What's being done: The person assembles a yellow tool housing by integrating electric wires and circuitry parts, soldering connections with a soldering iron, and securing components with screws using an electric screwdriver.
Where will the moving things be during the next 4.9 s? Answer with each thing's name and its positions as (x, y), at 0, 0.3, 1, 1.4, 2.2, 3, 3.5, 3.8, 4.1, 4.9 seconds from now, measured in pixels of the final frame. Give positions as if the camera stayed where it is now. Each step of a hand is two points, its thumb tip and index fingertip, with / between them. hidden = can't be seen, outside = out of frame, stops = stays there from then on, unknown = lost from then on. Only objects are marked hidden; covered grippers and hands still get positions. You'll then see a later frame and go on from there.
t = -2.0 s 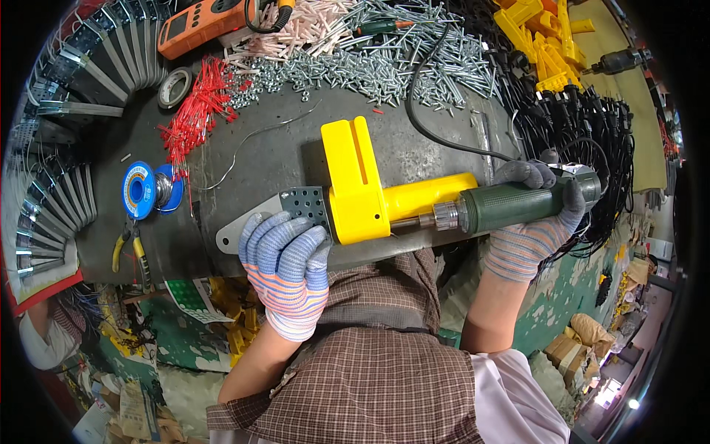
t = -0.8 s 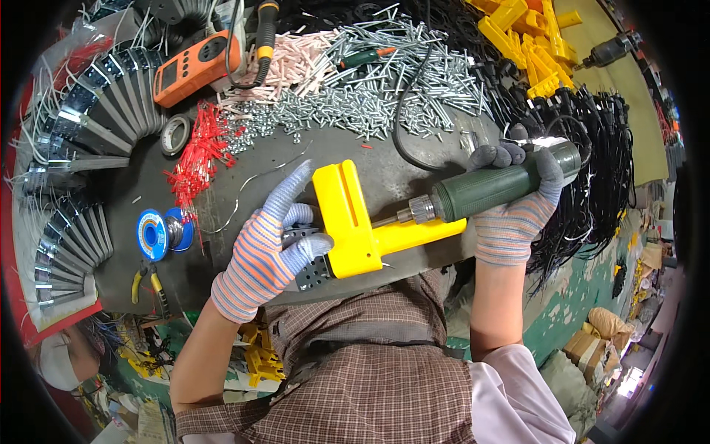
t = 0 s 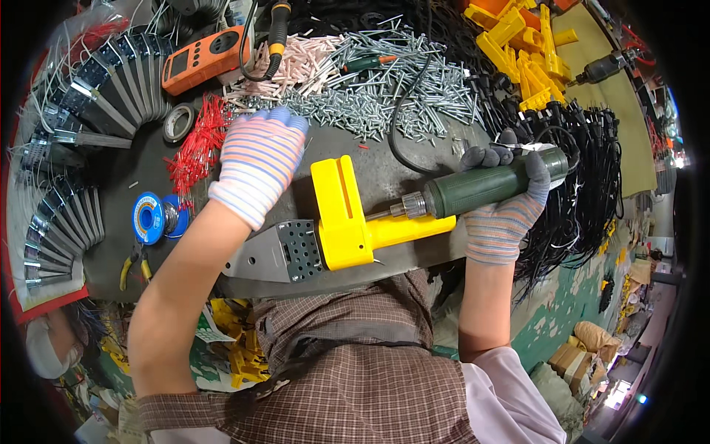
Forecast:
yellow tool housing with gray metal plate: (345, 241) (346, 241) (351, 245) (353, 243) (347, 243) (345, 243) (337, 233) (327, 229) (309, 234) (318, 247)
green electric screwdriver: (483, 186) (484, 188) (488, 197) (489, 192) (474, 130) (484, 135) stops
black power cord: hidden hidden hidden hidden hidden hidden hidden hidden (576, 203) (549, 218)
left hand: (292, 141)/(287, 129) (289, 235)/(282, 226) (310, 246)/(305, 237) (311, 244)/(309, 229) (307, 298)/(289, 246) (333, 242)/(324, 223) (336, 271)/(331, 258) (317, 267)/(312, 254) (296, 267)/(288, 256) (264, 271)/(304, 209)
right hand: (537, 156)/(512, 135) (540, 157)/(514, 135) (545, 171)/(523, 149) (543, 165)/(519, 142) (468, 144)/(483, 114) (372, 244)/(379, 222) (389, 193)/(397, 185) (560, 191)/(567, 191) (589, 187)/(585, 188) (596, 151)/(566, 133)

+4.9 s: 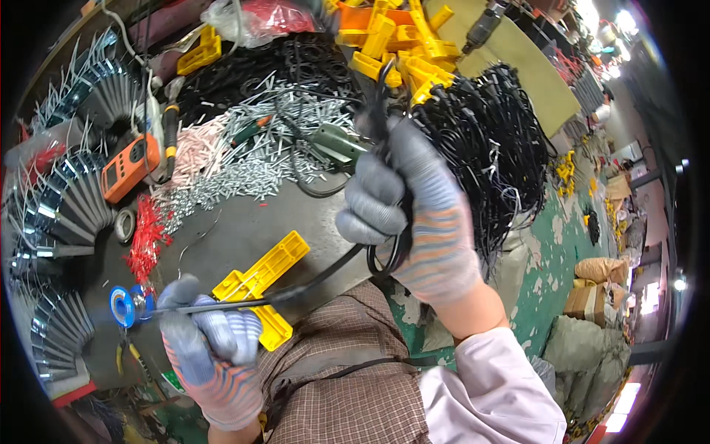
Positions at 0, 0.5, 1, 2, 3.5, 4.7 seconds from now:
black power cord: (383, 211) (356, 226) (318, 217) (333, 200) (320, 209) (323, 204)
small white insulating sleeve: hidden hidden hidden hidden (232, 278) (278, 277)
left hand: (181, 318)/(201, 272) (316, 315)/(326, 312) (221, 289)/(230, 275) (213, 184)/(208, 177) (239, 292)/(223, 287) (187, 205)/(179, 197)
right hand: (424, 120)/(379, 124) (290, 312)/(287, 284) (262, 278)/(267, 290) (290, 241)/(291, 244) (264, 270)/(274, 267) (281, 256)/(281, 250)

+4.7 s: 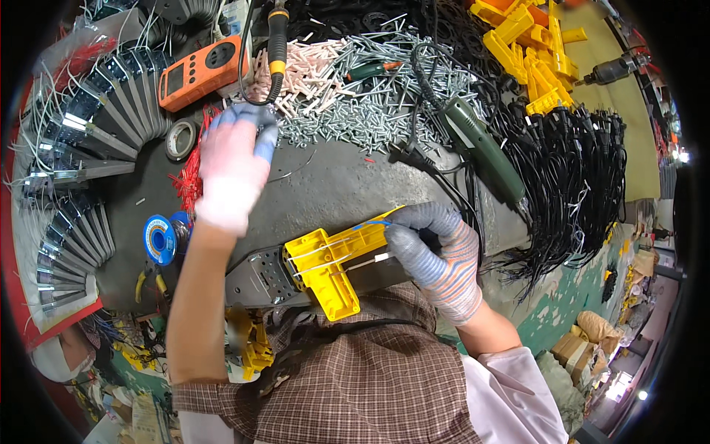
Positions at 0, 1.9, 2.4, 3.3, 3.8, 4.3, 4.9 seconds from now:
black power cord: (457, 198) (462, 213) (455, 217) (457, 212) (454, 215) stops
red indicator light with leads: hidden hidden hidden hidden (286, 188) (338, 244) (349, 231)
small white insulating sleeve: (382, 258) (357, 249) hidden hidden hidden hidden hidden
left hand: (270, 131)/(262, 120) (307, 244)/(308, 228) (235, 266)/(233, 256) (240, 137)/(251, 122) (247, 221)/(240, 207) (303, 251)/(296, 234) (333, 263)/(315, 252)
right hand: (395, 237)/(391, 227) (374, 249)/(368, 233) (356, 300)/(351, 284) (382, 250)/(367, 243) (342, 248)/(343, 236) (356, 226)/(349, 228) (349, 257)/(352, 251)

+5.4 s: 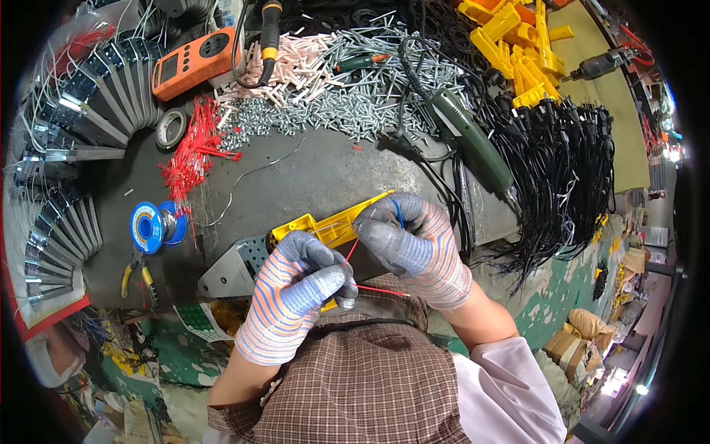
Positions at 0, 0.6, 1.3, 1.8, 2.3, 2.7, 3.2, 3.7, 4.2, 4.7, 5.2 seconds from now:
black power cord: (448, 193) (453, 192) (446, 201) (445, 203) (448, 199) (441, 197) (447, 196) (443, 195) (443, 195) (435, 188) (439, 189)
left hand: (336, 277)/(323, 262) (314, 243)/(312, 224) (300, 227)/(305, 221) (309, 233)/(310, 224) (313, 234)/(312, 228) (310, 221)/(308, 217) (309, 219)/(308, 215) (312, 222)/(308, 214) (313, 229)/(309, 217) (320, 232)/(310, 225) (317, 227)/(307, 223)
right hand: (366, 234)/(353, 229) (389, 220)/(385, 217) (321, 228)/(329, 221) (321, 221)/(333, 216) (332, 235)/(328, 218) (357, 220)/(355, 209) (340, 210)/(337, 205) (328, 215)/(328, 212) (334, 227)/(330, 207) (346, 242)/(342, 225) (342, 229)/(336, 208)

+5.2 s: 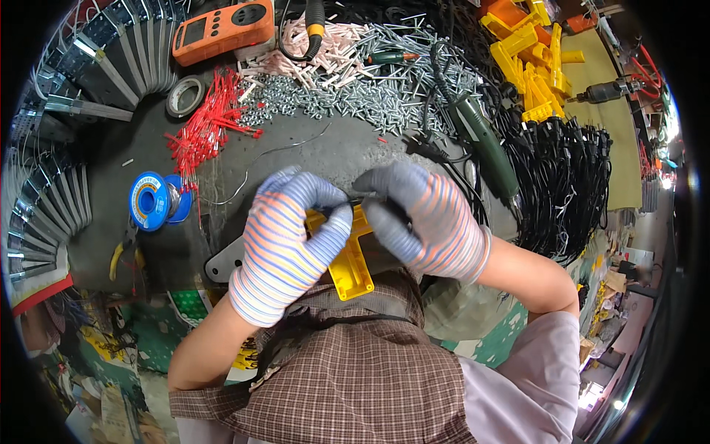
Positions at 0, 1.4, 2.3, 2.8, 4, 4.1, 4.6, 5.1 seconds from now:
black power cord: (467, 186) (476, 196) (478, 200) (477, 199) (475, 197) (475, 197) (475, 197) (474, 190)
red indicator light with leads: hidden (337, 180) (338, 185) (336, 184) (342, 189) (345, 187) (345, 186) (350, 190)
small white insulating sleeve: hidden (393, 173) (394, 178) (389, 179) hidden hidden (395, 190) hidden
left hand: (340, 214)/(331, 210) (344, 206)/(331, 172) (356, 233)/(346, 216) (365, 233)/(351, 215) (352, 228)/(347, 206) (353, 229)/(350, 205) (357, 231)/(346, 219) (354, 232)/(345, 218)
right hand: (369, 218)/(364, 196) (390, 231)/(383, 212) (388, 229)/(378, 213) (384, 230)/(375, 207) (370, 223)/(369, 216) (371, 226)/(371, 217) (375, 232)/(370, 207) (378, 227)/(373, 208)

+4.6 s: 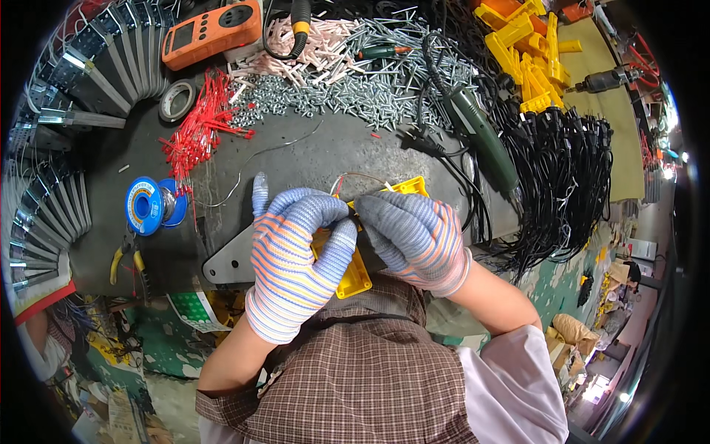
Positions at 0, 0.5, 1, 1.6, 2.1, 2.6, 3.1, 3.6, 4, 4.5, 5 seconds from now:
yellow tool housing with gray metal plate: (338, 235) (338, 235) (338, 235) (338, 235) (349, 222) (334, 222) (315, 231) stops
black power cord: (469, 192) (468, 185) (470, 186) (476, 192) (475, 197) (489, 186) (447, 203) stops
black and orange soldering iron: (300, 13) (300, 13) (300, 13) (300, 13) (300, 13) (300, 13) (300, 13) outside (560, 129) (511, 181) (483, 177)
red indicator light with leads: (337, 184) (342, 188) (341, 187) (344, 187) (356, 197) (329, 188) (315, 203) stops
silver solder wire: (244, 165) (244, 165) (244, 165) (244, 165) (244, 165) (244, 165) (196, 218) (198, 216) (199, 214) (201, 211) (210, 216)
blue solder spool: (155, 204) (155, 204) (155, 204) (155, 204) (155, 204) (155, 204) (155, 204) (155, 204) (156, 184) stops
left hand: (351, 230)/(339, 218) (348, 230)/(339, 216) (352, 227)/(342, 217) (350, 224)/(344, 214) (345, 220)/(348, 216) (328, 237)/(336, 230) (283, 188)/(276, 180) (24, 271)/(21, 255) (300, 194)/(281, 167) (328, 234)/(317, 224) (319, 227)/(311, 214)
right hand: (370, 230)/(363, 204) (373, 225)/(366, 206) (370, 222)/(367, 201) (375, 222)/(372, 203) (418, 272)/(421, 257) (420, 211)/(424, 191) (417, 116)/(416, 88) (329, 5)/outside (592, 141)/(572, 103) (524, 188)/(530, 157) (491, 184)/(504, 152)

